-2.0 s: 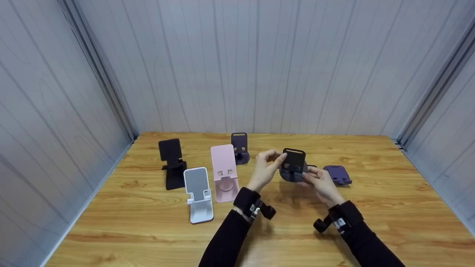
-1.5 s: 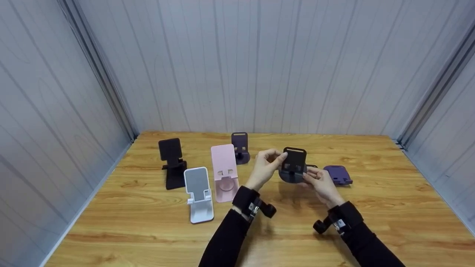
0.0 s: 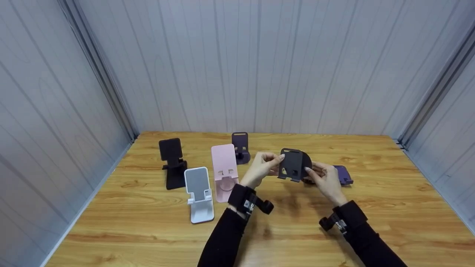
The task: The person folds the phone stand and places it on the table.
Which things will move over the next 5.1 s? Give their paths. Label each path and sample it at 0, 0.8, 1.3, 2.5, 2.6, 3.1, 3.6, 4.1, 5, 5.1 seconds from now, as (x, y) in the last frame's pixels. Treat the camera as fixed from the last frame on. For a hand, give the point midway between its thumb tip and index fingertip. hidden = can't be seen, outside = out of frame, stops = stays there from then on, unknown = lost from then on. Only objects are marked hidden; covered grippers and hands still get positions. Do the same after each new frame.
dark gray phone stand: (294, 165) (294, 168) (294, 170) (299, 161) (298, 162) (295, 163) (293, 164) (293, 167) (318, 163) (322, 167)
left hand: (281, 159) (283, 164) (284, 168) (288, 159) (288, 159) (285, 160) (285, 162) (284, 166) (287, 147) (288, 146)
right hand: (302, 165) (306, 163) (306, 163) (305, 160) (305, 161) (301, 162) (299, 162) (298, 165) (326, 160) (332, 163)

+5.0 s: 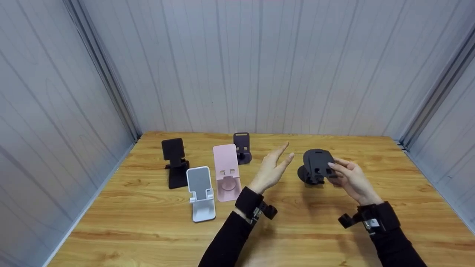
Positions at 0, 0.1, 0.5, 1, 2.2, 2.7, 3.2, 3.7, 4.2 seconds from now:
dark gray phone stand: (318, 163) (322, 167) (333, 185) (344, 199) (349, 204) stops
left hand: (288, 147) (289, 146) (288, 153) (279, 168) (278, 171) (268, 160) (261, 153) (238, 147) (233, 155)
right hand: (326, 160) (332, 163) (342, 179) (356, 193) (355, 196) (355, 194) (352, 192) (347, 190) (341, 188)

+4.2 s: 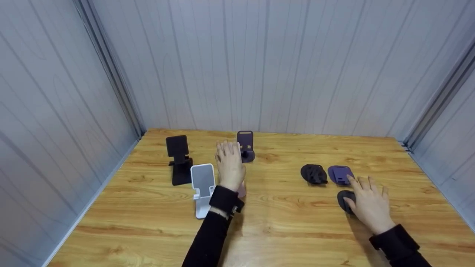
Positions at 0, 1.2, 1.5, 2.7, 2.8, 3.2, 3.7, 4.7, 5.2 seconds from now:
pink phone stand: (242, 189) (258, 179) (264, 182) (270, 177) (270, 177) (270, 175) (273, 170) (278, 174) (281, 174)
left hand: (236, 153) (259, 159) (264, 158) (270, 153) (271, 152) (270, 148) (261, 146) (268, 159) (268, 162)
right hand: (345, 188) (282, 193) (270, 191) (272, 185) (272, 185) (275, 183) (279, 180) (281, 179) (289, 176)

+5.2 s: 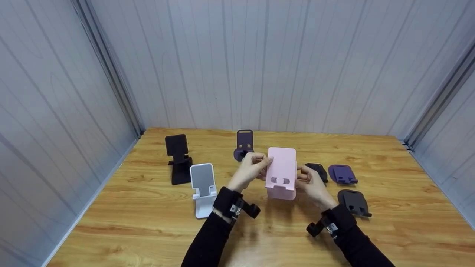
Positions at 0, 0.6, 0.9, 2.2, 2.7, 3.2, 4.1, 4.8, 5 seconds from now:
pink phone stand: (281, 174) (284, 174) (285, 172) (282, 176) (281, 176) (282, 174) (284, 173) (287, 182) (287, 182)
left hand: (268, 162) (272, 169) (273, 168) (272, 162) (274, 166) (275, 165) (269, 153) (267, 148) (268, 148)
right hand: (290, 175) (295, 168) (295, 165) (291, 166) (289, 171) (291, 169) (292, 167) (294, 174) (294, 176)

